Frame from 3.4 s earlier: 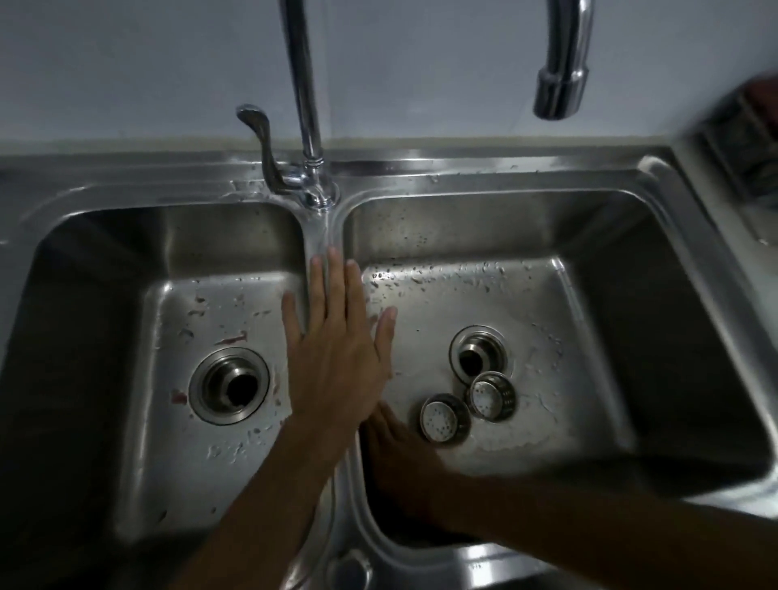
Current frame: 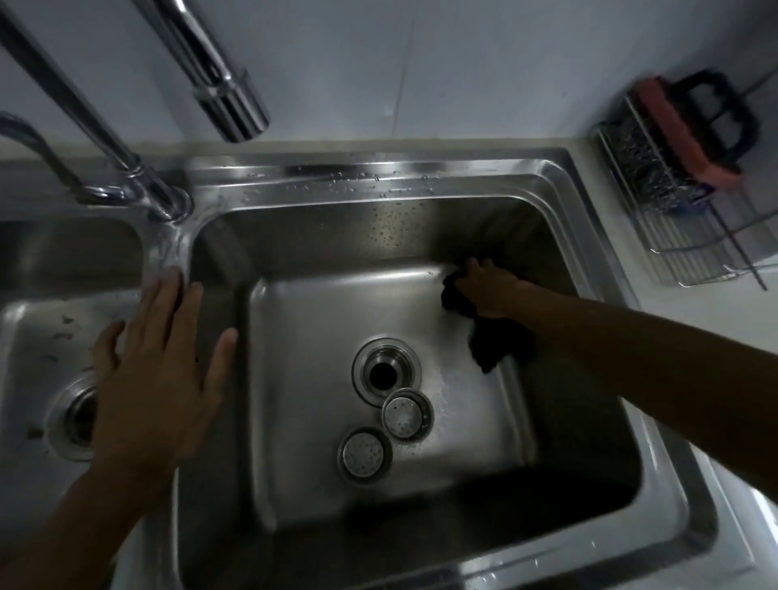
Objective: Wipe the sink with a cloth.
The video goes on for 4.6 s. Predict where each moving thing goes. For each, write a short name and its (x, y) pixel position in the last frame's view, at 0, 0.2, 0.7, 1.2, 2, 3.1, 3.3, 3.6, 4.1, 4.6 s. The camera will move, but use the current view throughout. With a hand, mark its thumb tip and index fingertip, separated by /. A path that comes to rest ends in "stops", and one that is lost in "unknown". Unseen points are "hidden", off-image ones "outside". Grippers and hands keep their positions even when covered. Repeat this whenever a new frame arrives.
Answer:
dark cloth: (484, 322) (458, 301) (230, 271) (61, 501) (118, 333) (7, 288) outside (40, 368) (122, 440) (10, 487)
left hand: (225, 337)/(187, 289) (227, 336)/(185, 284) (237, 380)/(178, 314) outside outside outside outside outside outside outside
right hand: (473, 295)/(465, 278) (450, 290)/(454, 260) (222, 268)/(239, 267) outside (119, 340)/(136, 298) (18, 264)/(49, 265) (4, 274)/(31, 274) (34, 331)/(3, 316) (119, 445)/(142, 381) (28, 477)/(4, 415)

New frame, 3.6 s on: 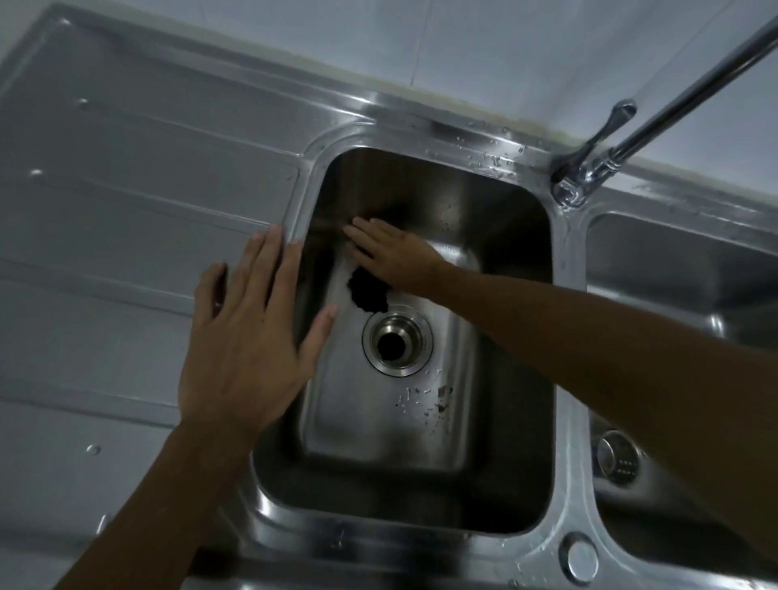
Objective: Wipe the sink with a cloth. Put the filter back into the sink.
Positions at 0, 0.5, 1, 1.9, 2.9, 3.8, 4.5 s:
dark cloth: (368, 286) (420, 369) (335, 375) (329, 462) outside outside hidden
metal sink strainer: (655, 435) (655, 435) (655, 435) (655, 435) (655, 435) (655, 435) (635, 389)
left hand: (326, 303)/(285, 241) (326, 302)/(285, 244) (319, 302)/(285, 245) (327, 307)/(291, 246) outside (734, 477)/(688, 399) (641, 414)/(634, 363)
right hand: (377, 254)/(353, 234) (422, 372)/(444, 325) (344, 372)/(344, 315) (359, 461)/(325, 434) outside (730, 489)/(726, 421) (646, 414)/(653, 365)

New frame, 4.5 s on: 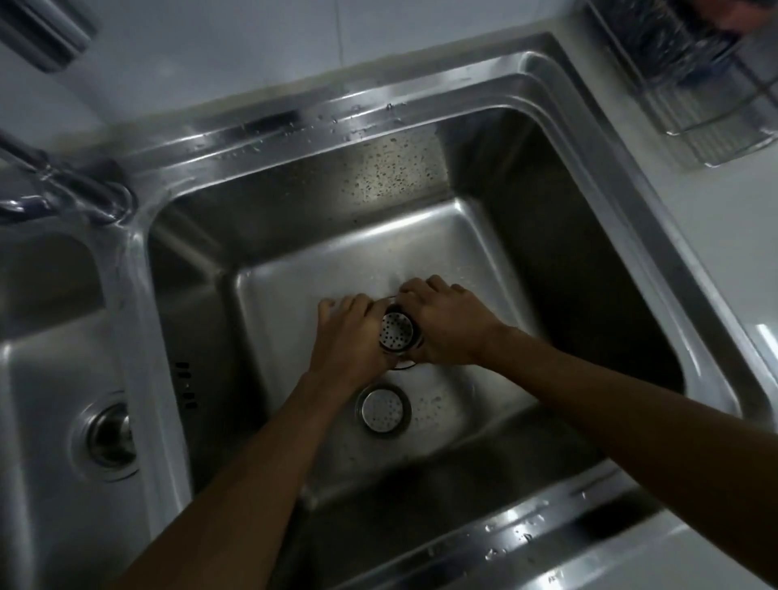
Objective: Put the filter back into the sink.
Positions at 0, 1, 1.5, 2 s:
metal sink strainer: (383, 410) (382, 402) (1, 469) (102, 444)
left hand: (408, 355)/(390, 302) (389, 433)/(363, 378) (29, 531)/outside (119, 460)/(81, 414)
right hand: (400, 358)/(400, 297) (402, 437)/(381, 370) (25, 524)/outside (106, 467)/(94, 412)

